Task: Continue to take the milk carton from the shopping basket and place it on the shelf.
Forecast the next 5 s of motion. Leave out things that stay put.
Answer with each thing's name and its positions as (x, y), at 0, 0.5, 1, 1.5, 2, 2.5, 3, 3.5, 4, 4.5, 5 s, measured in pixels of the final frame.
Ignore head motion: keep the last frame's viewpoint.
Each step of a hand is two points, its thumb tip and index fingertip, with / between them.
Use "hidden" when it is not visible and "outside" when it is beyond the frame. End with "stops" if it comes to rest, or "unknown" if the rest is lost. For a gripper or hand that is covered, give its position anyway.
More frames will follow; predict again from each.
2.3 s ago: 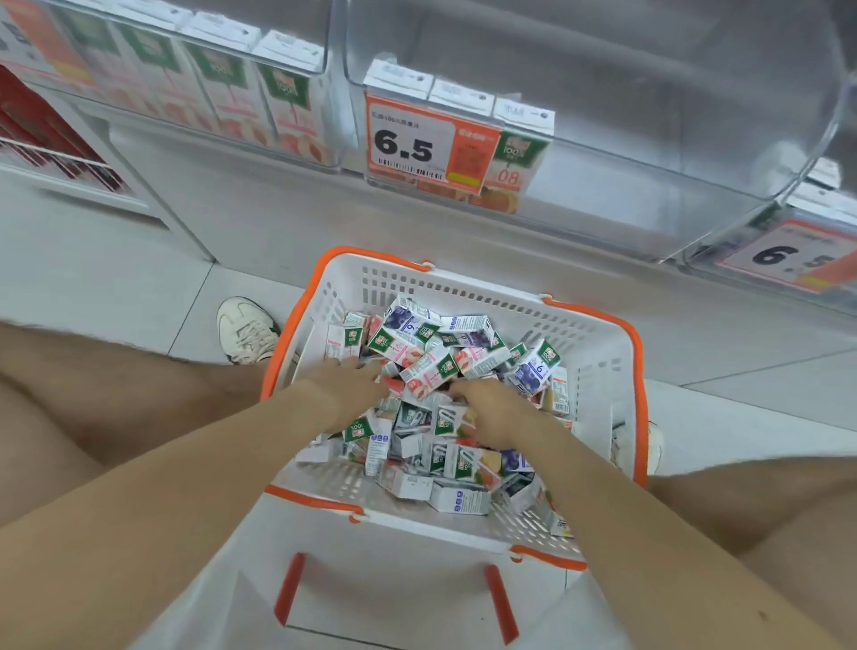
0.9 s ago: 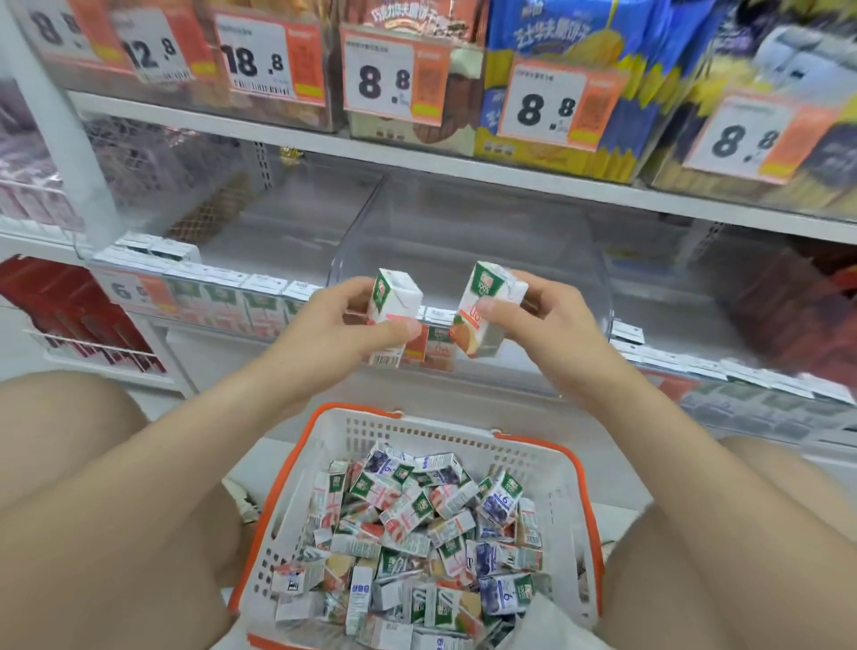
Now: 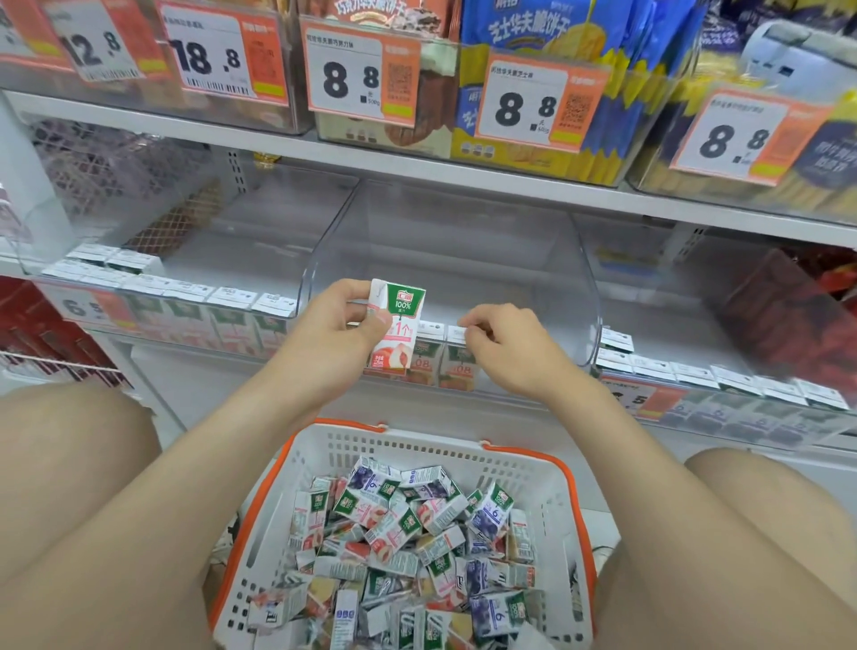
peach juice carton: (394, 328) (388, 343) (229, 251) (164, 267) (170, 271) stops
orange juice carton: hidden hidden hidden hidden hidden hidden hidden (471, 504) (473, 470) (484, 373) (508, 276)
peach juice carton: hidden hidden hidden hidden hidden hidden hidden hidden (416, 478) (419, 410) (465, 331)
left hand: (382, 313)/(390, 293) (375, 324)/(404, 307) (192, 289)/(182, 267) (192, 355)/(137, 284) (262, 418)/(247, 343) (355, 520)/(358, 497) (368, 531)/(432, 502) (385, 546)/(401, 514) (428, 469)/(443, 437) (432, 393)/(447, 358) (471, 314)/(485, 275)
right hand: (480, 331)/(470, 346) (422, 311)/(408, 311) (242, 253)/(246, 231) (157, 261)/(182, 269) (237, 366)/(246, 380) (453, 512)/(460, 530) (510, 584)/(499, 562) (483, 499)/(481, 478) (463, 497)/(472, 453) (456, 379)/(492, 349) (479, 273)/(485, 272)

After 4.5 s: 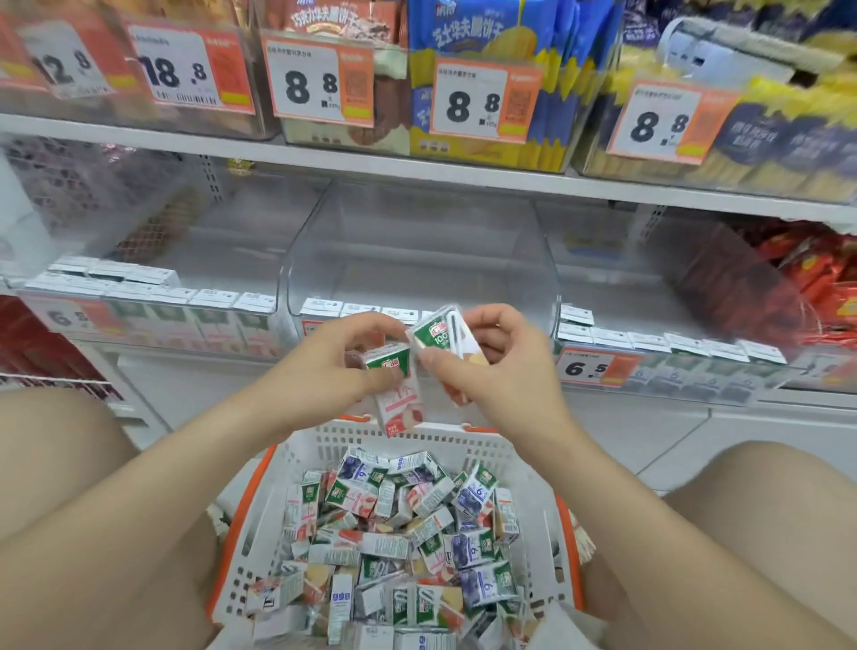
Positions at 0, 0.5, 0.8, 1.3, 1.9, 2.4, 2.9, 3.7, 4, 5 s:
orange juice carton: (449, 348) (467, 261) (486, 282) (481, 320) (471, 337) stops
peach juice carton: (394, 389) (432, 314) (422, 338) (407, 373) (398, 337) (286, 292) (190, 270) (191, 281) stops
left hand: (404, 371)/(416, 338) (436, 297)/(446, 261) (431, 312)/(429, 303) (421, 355)/(424, 338) (405, 292)/(393, 282) (229, 292)/(227, 291) (207, 362)/(156, 296) (315, 494)/(315, 499) (297, 575)/(304, 564) (377, 464)/(372, 452)
right hand: (424, 355)/(456, 327) (439, 259)/(448, 259) (481, 266)/(478, 254) (483, 313)/(482, 304) (419, 310)/(413, 301) (290, 293)/(286, 268) (191, 275)/(210, 281) (359, 484)/(363, 495) (427, 557)/(426, 566) (441, 424)/(445, 433)

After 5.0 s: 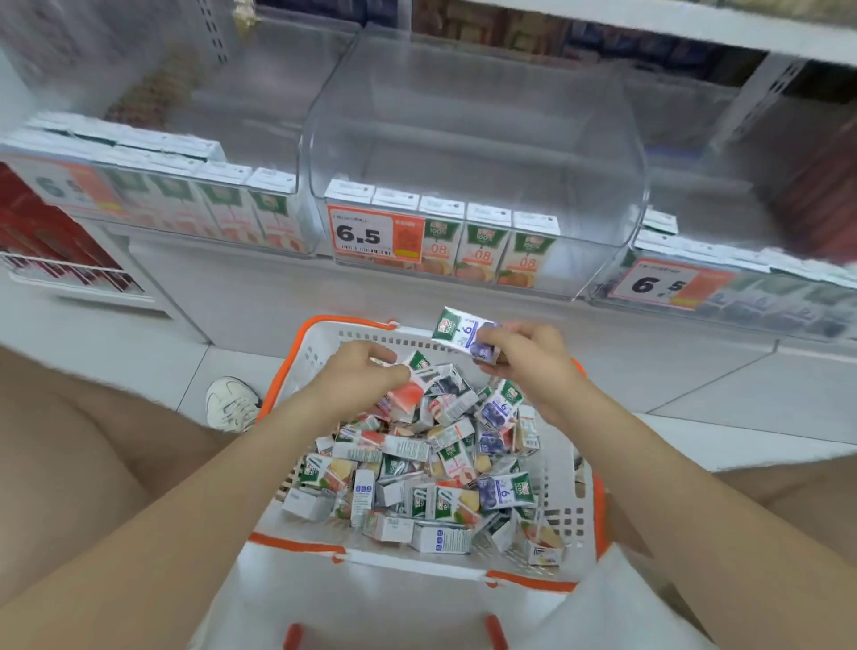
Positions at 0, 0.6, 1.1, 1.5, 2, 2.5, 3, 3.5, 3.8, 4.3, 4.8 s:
grape juice carton: (467, 334) (494, 298) (743, 130) (699, 226) (695, 227) (690, 229) stops
peach juice carton: (406, 385) (429, 296) (567, 215) (627, 257) (610, 234) (579, 219) (400, 117) (235, 125) (228, 157) (238, 159) (238, 159)
left hand: (407, 373)/(401, 361) (441, 306)/(437, 270) (589, 250)/(581, 187) (653, 281)/(655, 231) (641, 242)/(623, 198) (566, 222)/(581, 195) (321, 141)/(338, 103) (232, 245)/(209, 195) (241, 247)/(212, 199) (321, 357)/(328, 337) (341, 394)/(346, 387)
right hand: (478, 337)/(481, 346) (473, 289)/(495, 260) (710, 161)/(733, 100) (703, 235)/(680, 220) (717, 172)/(683, 151) (597, 192)/(598, 174) (395, 133)/(412, 74) (244, 123)/(235, 99) (245, 166)/(238, 158) (371, 318)/(367, 334) (446, 399)/(430, 386)

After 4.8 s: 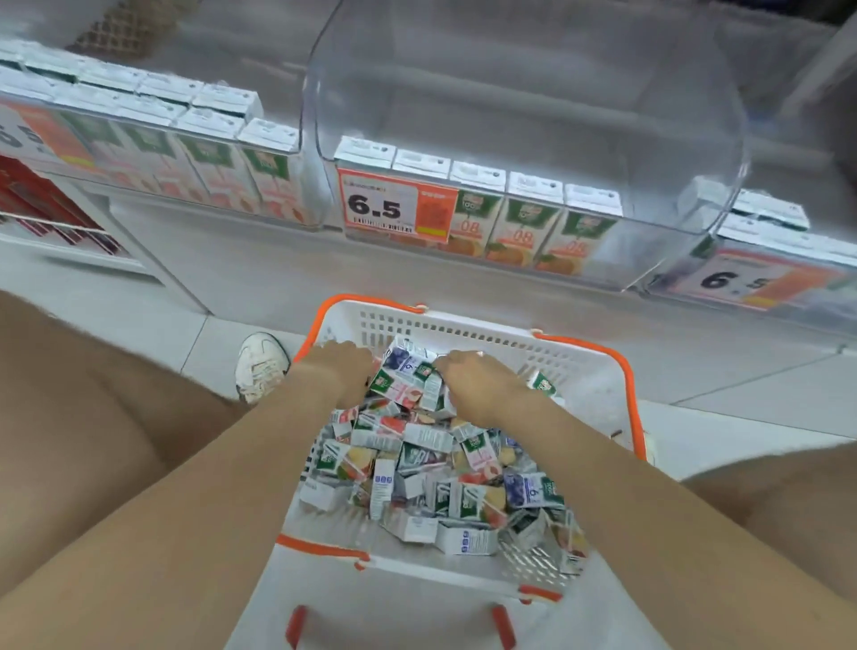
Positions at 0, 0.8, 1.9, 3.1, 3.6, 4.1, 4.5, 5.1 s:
grape juice carton: hidden hidden (547, 243) (836, 202) (841, 214) (845, 227) stops
peach juice carton: hidden hidden (461, 266) (696, 291) (680, 282) (615, 194) (459, 141) (278, 89)
left hand: (349, 380)/(354, 370) (337, 416)/(356, 393) (445, 221)/(492, 203) (740, 266)/(779, 197) (745, 225)/(740, 174) (642, 207)/(636, 145) (430, 182)/(443, 102) (269, 256)/(222, 112)
right hand: (464, 389)/(447, 373) (439, 385)/(405, 361) (580, 275)/(562, 214) outside/(836, 189) outside (672, 173)/(687, 105) (480, 123)/(477, 24) (307, 88)/(261, 38)

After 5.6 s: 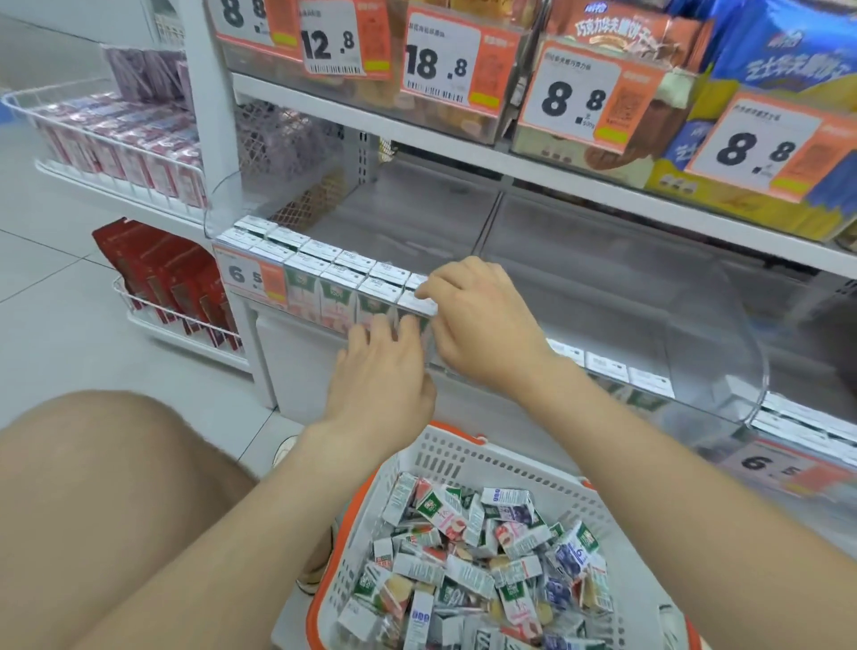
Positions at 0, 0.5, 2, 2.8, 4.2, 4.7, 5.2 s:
grape juice carton: hidden hidden (524, 517) (685, 470) hidden outside outside
peach juice carton: hidden hidden (466, 504) (648, 461) outside (781, 453) (612, 364)
left hand: (422, 374)/(411, 342) (438, 520)/(432, 511) (443, 528)/(448, 517) (633, 421)/(627, 393) (804, 486)/(803, 455) (719, 393)/(707, 365) (573, 345)/(582, 328)
right hand: (447, 313)/(430, 301) (531, 525)/(518, 532) (527, 536)/(524, 529) (665, 424)/(646, 434) outside (748, 405)/(737, 386) (585, 340)/(583, 321)

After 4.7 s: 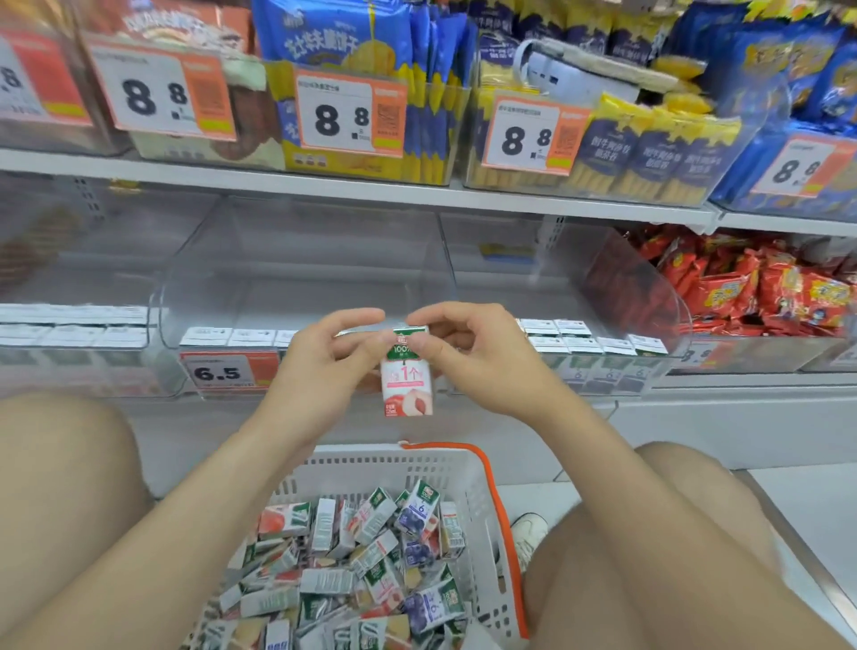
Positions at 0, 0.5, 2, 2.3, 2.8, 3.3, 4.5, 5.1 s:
peach juice carton: (406, 371) (259, 347) outside outside stops
orange juice carton: hidden hidden hidden hidden hidden hidden (338, 471) (334, 310)
peach juice carton: hidden hidden hidden hidden hidden hidden (279, 505) (304, 378)
left hand: (389, 335)/(386, 313) (232, 336)/(240, 317) (9, 407)/outside (72, 444)/(71, 450) (238, 605)/(255, 606) (242, 627)/(297, 581) (285, 500)/(293, 456) (295, 353)/(311, 326)
right hand: (412, 338)/(411, 324) (242, 328)/(243, 309) outside (68, 412)/(51, 418) (351, 589)/(334, 595) (374, 649)/(349, 616) (322, 473)/(358, 445) (310, 335)/(324, 289)

